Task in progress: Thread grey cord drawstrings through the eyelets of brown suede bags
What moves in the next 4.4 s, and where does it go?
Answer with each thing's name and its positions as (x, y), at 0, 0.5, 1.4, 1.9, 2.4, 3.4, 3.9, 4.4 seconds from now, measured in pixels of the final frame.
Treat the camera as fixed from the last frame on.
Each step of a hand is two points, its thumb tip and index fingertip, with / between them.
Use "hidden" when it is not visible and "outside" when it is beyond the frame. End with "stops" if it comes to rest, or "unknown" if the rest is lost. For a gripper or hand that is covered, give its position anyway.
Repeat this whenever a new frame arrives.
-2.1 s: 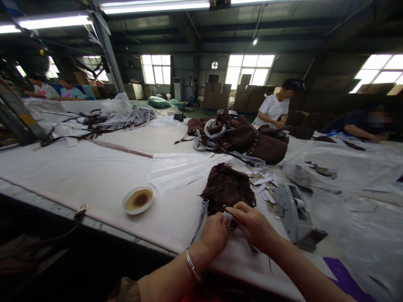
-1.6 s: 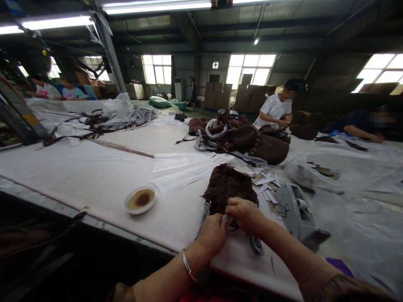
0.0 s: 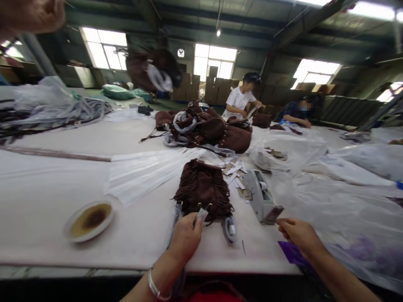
left hand: (200, 218)/(202, 221) (199, 221)/(201, 229) (197, 223)/(200, 227) (198, 222)/(202, 222) (198, 218)/(202, 219) (201, 234)/(203, 242) (203, 243)/(205, 243) unknown
right hand: (275, 221)/(276, 226) (200, 220)/(205, 234) (202, 218)/(203, 227) (201, 219)/(201, 222) (199, 216)/(206, 224) (204, 218)/(208, 225) (201, 232)/(199, 239) (201, 230)/(198, 235)

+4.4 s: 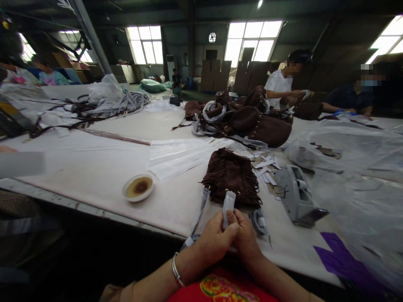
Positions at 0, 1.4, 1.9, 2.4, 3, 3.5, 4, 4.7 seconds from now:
right hand: (229, 211)/(225, 215) (322, 218)/(322, 222) unknown

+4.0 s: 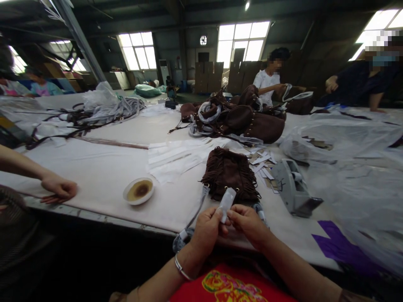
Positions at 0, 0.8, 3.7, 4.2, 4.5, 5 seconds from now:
brown suede bag with eyelets: (268, 127) (268, 127) (277, 122) (261, 97) (230, 134) (221, 160)
long grey sleeved strap: hidden hidden hidden (307, 53) (270, 115) (265, 168)
left hand: (223, 209)/(227, 217) (223, 197)/(224, 214) (276, 111)/(273, 113) (281, 49)/(272, 61) (252, 103)/(246, 109) (230, 185)/(234, 182)
right hand: (226, 211)/(230, 220) (235, 211)/(238, 223) unknown

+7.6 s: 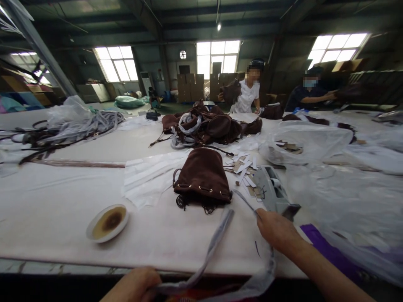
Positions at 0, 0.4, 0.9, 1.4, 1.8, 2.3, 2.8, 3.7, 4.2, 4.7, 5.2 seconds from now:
long grey sleeved strap: (242, 289) (226, 268) (253, 282) (243, 292) (217, 293) (188, 299) (107, 292) (236, 229) (235, 223) (233, 222) (231, 224)
right hand: (261, 216)/(259, 219) (246, 194)/(240, 185) (247, 200)/(246, 202) (243, 216)/(244, 213) (246, 208)/(246, 209) (245, 204)/(244, 200) (239, 209)/(236, 207) (233, 194)/(236, 202) (237, 194)/(238, 199) (237, 189)/(236, 191) (240, 188)/(240, 190)

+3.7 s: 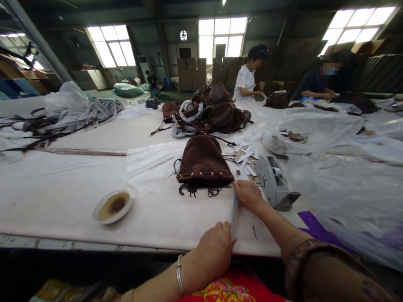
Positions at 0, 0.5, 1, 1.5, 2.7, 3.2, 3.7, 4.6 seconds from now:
long grey sleeved strap: (234, 214) (233, 209) (232, 208) (230, 209) (223, 228) (218, 237) (198, 242) (191, 236)
left hand: (232, 239)/(229, 234) (227, 235)/(227, 234) (229, 239)/(227, 234) (217, 234)/(217, 241) (199, 258)/(195, 269) (208, 249)/(206, 260) (174, 265)/(167, 277) (184, 243)/(181, 256)
right hand: (233, 182)/(236, 190) (237, 182)/(237, 187) (237, 177)/(236, 180) (240, 176)/(240, 178) (243, 191)/(243, 194) (225, 222)/(224, 207) (226, 224)/(230, 227) (198, 228)/(208, 233)

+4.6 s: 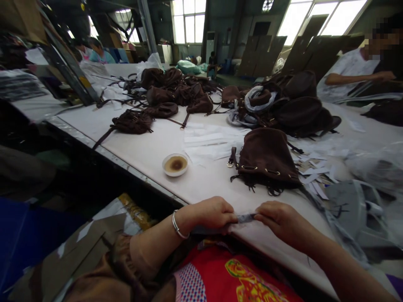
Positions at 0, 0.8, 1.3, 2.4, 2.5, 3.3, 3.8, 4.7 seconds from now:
long grey sleeved strap: (244, 218) (221, 231) (236, 214) (306, 229) (305, 230) (296, 228) (249, 263) (253, 265)
right hand: (254, 215)/(260, 225) (273, 239)/(274, 241) (321, 212)/(304, 207) (255, 229)/(250, 225) (256, 223)/(256, 231) (241, 223)/(237, 219) (241, 200)/(239, 198) (238, 207)/(238, 211)

